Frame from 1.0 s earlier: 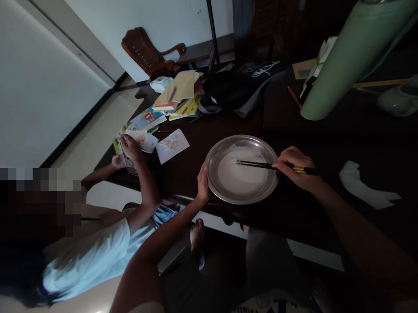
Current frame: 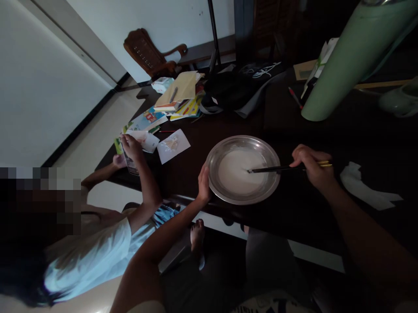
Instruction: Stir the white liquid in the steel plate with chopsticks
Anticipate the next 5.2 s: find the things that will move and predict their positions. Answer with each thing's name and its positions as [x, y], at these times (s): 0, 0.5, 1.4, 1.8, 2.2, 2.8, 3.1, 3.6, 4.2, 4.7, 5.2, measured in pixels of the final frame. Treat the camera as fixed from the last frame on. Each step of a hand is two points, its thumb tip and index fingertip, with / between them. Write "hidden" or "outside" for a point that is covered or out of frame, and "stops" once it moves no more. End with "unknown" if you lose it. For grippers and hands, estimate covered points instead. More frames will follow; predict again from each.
pair of black chopsticks with gold bands: [290, 168] [282, 172] [280, 171] [283, 171] [287, 169] [275, 171] [288, 171] [278, 174] [281, 165] [287, 166] [283, 170]
right hand: [295, 152]/[288, 169] [286, 159]/[281, 174] [285, 158]/[281, 172] [289, 157]/[283, 172] [293, 154]/[286, 170] [277, 164]/[275, 173] [292, 154]/[286, 171] [280, 161]/[278, 173] [283, 156]/[282, 168] [292, 151]/[287, 168] [287, 154]/[284, 171]

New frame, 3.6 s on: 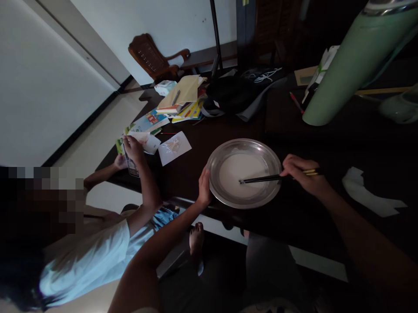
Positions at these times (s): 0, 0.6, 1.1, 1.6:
pair of black chopsticks with gold bands: [281, 177] [285, 169] [290, 170] [286, 173]
right hand: [284, 165]/[281, 177] [286, 160]/[285, 172] [296, 155]/[290, 172] [290, 158]/[287, 175]

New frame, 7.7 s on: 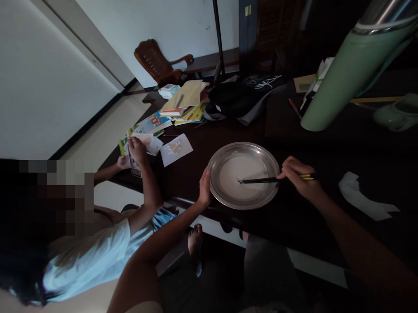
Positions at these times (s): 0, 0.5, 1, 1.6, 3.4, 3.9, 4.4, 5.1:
right hand: [282, 168]/[278, 181] [274, 171]/[275, 181] [271, 171]/[276, 179] [288, 164]/[282, 179] [275, 170]/[276, 180] [277, 169]/[278, 179] [288, 164]/[283, 179] [276, 170]/[277, 180]

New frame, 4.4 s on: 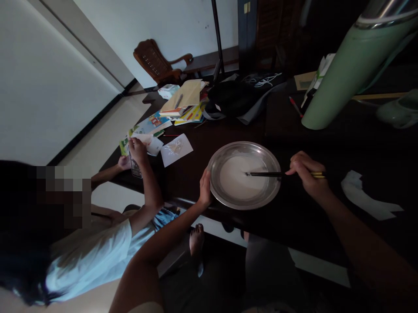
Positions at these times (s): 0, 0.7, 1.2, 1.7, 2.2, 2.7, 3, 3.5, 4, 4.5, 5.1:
pair of black chopsticks with gold bands: [286, 175] [276, 173] [285, 174] [279, 178] [274, 177] [279, 173] [273, 175] [279, 172] [285, 174] [281, 179] [275, 173]
right hand: [289, 163]/[283, 178] [277, 169]/[277, 179] [286, 165]/[282, 178] [283, 167]/[279, 179] [276, 169]/[275, 179] [279, 166]/[278, 177] [274, 169]/[275, 179] [279, 166]/[279, 177] [289, 163]/[284, 178] [286, 166]/[282, 180] [276, 168]/[276, 178]

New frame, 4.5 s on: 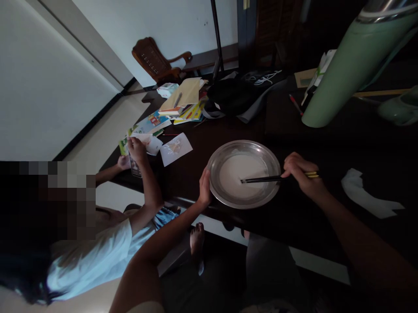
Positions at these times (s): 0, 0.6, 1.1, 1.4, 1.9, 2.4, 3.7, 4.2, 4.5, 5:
pair of black chopsticks with gold bands: [281, 178] [275, 172] [285, 171] [276, 173] [284, 172] [284, 176] [275, 178] [274, 174] [281, 178] [273, 175]
right hand: [286, 165]/[282, 179] [276, 167]/[275, 177] [286, 162]/[282, 176] [277, 167]/[278, 176] [286, 162]/[281, 177] [287, 163]/[282, 177] [280, 167]/[277, 179] [275, 168]/[276, 177] [286, 164]/[282, 178] [276, 169]/[277, 179]

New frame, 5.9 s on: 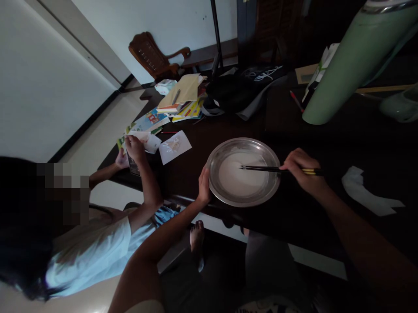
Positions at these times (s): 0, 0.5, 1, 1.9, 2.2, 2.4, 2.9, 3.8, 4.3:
pair of black chopsticks with gold bands: [281, 170] [288, 171] [284, 175] [276, 177] [288, 172] [275, 173] [284, 169] [288, 169] [285, 174]
right hand: [284, 162]/[282, 174] [290, 159]/[286, 173] [286, 163]/[282, 176] [280, 166]/[279, 177] [292, 158]/[286, 174] [277, 167]/[278, 177] [283, 163]/[283, 174] [290, 158]/[285, 172] [288, 160]/[284, 175]

